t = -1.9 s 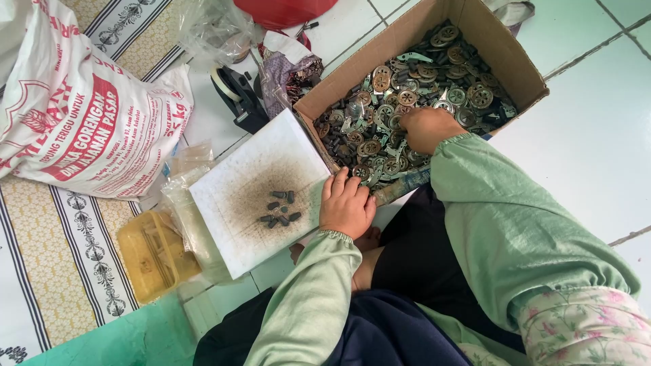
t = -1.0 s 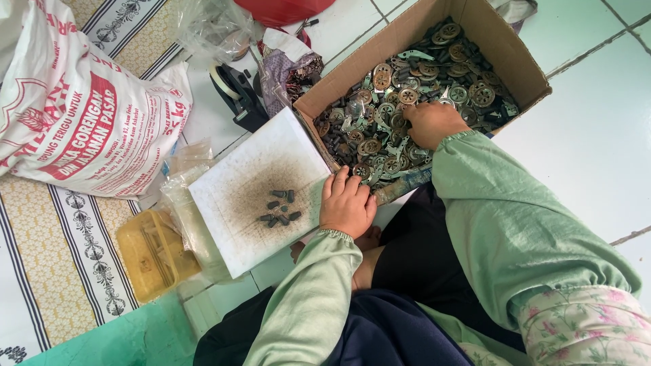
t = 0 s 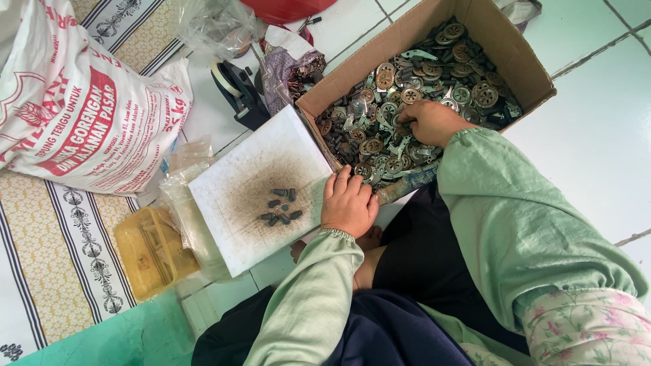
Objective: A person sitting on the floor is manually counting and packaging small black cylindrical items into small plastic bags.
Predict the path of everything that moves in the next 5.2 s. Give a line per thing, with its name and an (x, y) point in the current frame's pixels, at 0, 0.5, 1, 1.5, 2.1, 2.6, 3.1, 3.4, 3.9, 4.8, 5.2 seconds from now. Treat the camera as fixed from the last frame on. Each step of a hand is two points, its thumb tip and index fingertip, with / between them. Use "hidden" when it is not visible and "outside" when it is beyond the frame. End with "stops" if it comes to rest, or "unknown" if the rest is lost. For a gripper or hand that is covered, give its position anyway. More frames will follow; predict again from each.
left hand: (378, 194)/(367, 189) (378, 194)/(368, 189) (380, 195)/(369, 189) (380, 194)/(370, 189) (381, 193)/(370, 186) (381, 194)/(370, 186) (388, 197)/(373, 190) (392, 202)/(377, 189) (401, 192)/(392, 183) (398, 163)/(394, 160) (394, 149)/(400, 146)
right hand: (414, 124)/(402, 122) (414, 125)/(404, 120) (411, 133)/(406, 128) (411, 134)/(405, 128) (411, 130)/(406, 125) (415, 130)/(407, 127) (419, 143)/(405, 143) (417, 150)/(411, 149) (419, 151)/(401, 144) (441, 128)/(429, 117) (405, 145)/(392, 128)

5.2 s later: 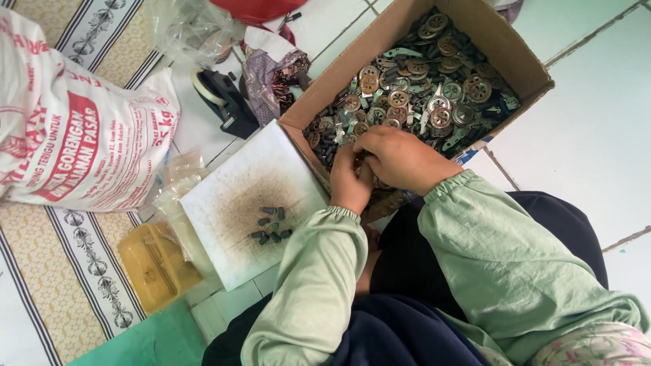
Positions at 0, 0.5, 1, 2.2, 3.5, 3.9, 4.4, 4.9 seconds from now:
small black cylinder: hidden (320, 212) (301, 216) (289, 207) stops
left hand: (363, 156)/(370, 152) (320, 224)/(313, 211) (289, 254)/(278, 245) (331, 246)/(331, 235) (320, 241)/(326, 234) stops
right hand: (368, 156)/(356, 138) (322, 216)/(318, 213) (300, 223)/(302, 221) (379, 138)/(372, 131) (374, 141)/(377, 126) (373, 138)/(374, 125) (375, 134)/(371, 123) (376, 131)/(373, 125)

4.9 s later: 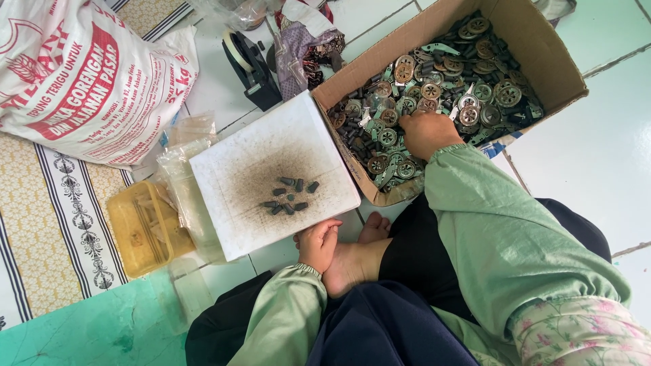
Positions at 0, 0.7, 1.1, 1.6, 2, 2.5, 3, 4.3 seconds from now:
left hand: (334, 230)/(342, 224) (335, 230)/(342, 224) (335, 230)/(342, 224) (335, 231)/(342, 225) (376, 233)/(380, 228) (387, 162)/(393, 141) (389, 148)/(387, 142) (387, 141)/(383, 138)
right hand: (409, 129)/(406, 123) (410, 131)/(408, 122) (408, 135)/(408, 125) (412, 130)/(409, 128) (415, 132)/(408, 131) (414, 139)/(409, 140) (402, 129)/(399, 129) (415, 126)/(420, 124)

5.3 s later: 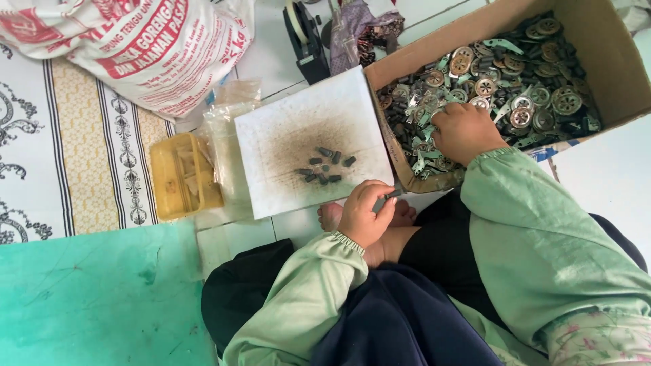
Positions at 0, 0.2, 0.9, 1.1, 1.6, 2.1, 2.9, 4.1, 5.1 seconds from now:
small black cylinder: (349, 161) (349, 161) (349, 161) (349, 161) (337, 164) stops
small black cylinder: (390, 196) (366, 199) (312, 191) (300, 187) (305, 188) stops
small black cylinder: hidden (406, 156) (341, 191) (344, 180) (339, 171) stops
left hand: (395, 196)/(394, 189) (368, 201)/(365, 194) (315, 197)/(310, 189) (307, 196)/(296, 184) (306, 198)/(299, 183) (304, 200)/(300, 185) (298, 199)/(286, 184) (419, 160)/(423, 158) (416, 166)/(417, 165)
right hand: (436, 133)/(438, 121) (408, 160)/(405, 150) (353, 189)/(345, 184) (355, 177)/(348, 171) (350, 173)/(344, 157) (350, 173)/(344, 157) (371, 164)/(366, 148) (475, 116)/(473, 118) (460, 122)/(453, 122)

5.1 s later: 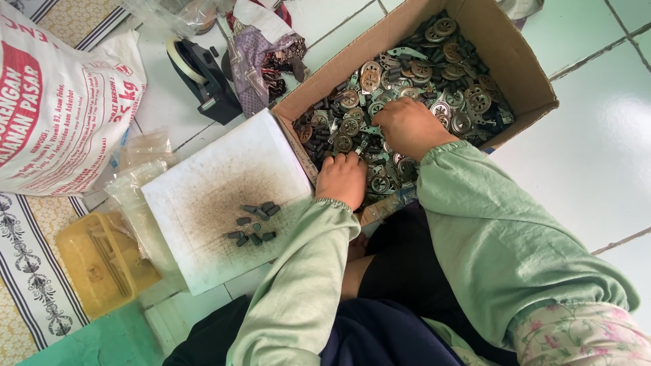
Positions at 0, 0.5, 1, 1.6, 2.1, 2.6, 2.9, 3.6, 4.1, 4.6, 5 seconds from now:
left hand: (355, 174)/(357, 172) (356, 174)/(363, 162) (356, 173)/(362, 165) (357, 174)/(361, 169) (357, 173)/(362, 168) (358, 173)/(362, 167) (358, 173)/(362, 167) (359, 172)/(363, 167) (361, 171)/(365, 165) (362, 173)/(366, 165) (365, 168)/(370, 161)
right hand: (384, 123)/(378, 124) (376, 140)/(373, 143) (371, 141)/(368, 133) (365, 148)/(364, 136) (370, 139)/(367, 129) (370, 131)/(366, 127) (369, 132)/(365, 126) (370, 134)/(366, 126) (371, 131)/(366, 123) (371, 140)/(365, 132) (386, 140)/(381, 132)

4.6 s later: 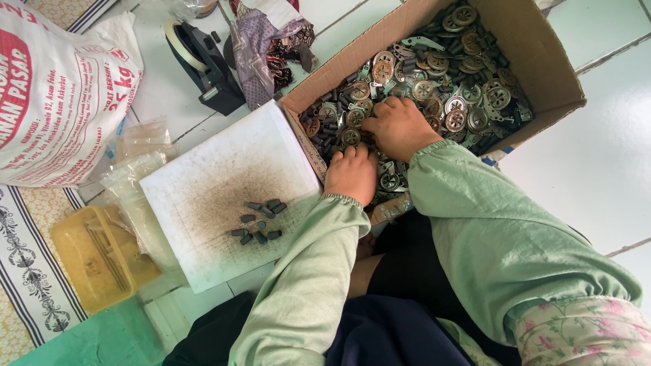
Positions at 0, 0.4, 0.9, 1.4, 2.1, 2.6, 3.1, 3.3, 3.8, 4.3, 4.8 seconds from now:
small black cylinder: hidden hidden hidden hidden hidden hidden hidden (363, 119) (359, 133) (317, 196) (309, 218)
left hand: (365, 167)/(369, 159) (369, 162)/(374, 156) (388, 261)/(396, 237) (379, 295)/(368, 253) (383, 292)/(372, 243) (384, 290)/(372, 240) (383, 290)/(371, 239) (384, 290)/(371, 239) (387, 296)/(374, 242) (385, 305)/(371, 252) (379, 316)/(369, 260)
right hand: (376, 134)/(370, 126) (391, 134)/(386, 126) (413, 120)/(417, 109) (387, 148)/(376, 139) (375, 133)/(366, 124) (371, 130)/(367, 125) (368, 130)/(369, 116) (369, 127)/(368, 117) (360, 138)/(356, 125) (319, 205)/(310, 188) (311, 221)/(304, 214)

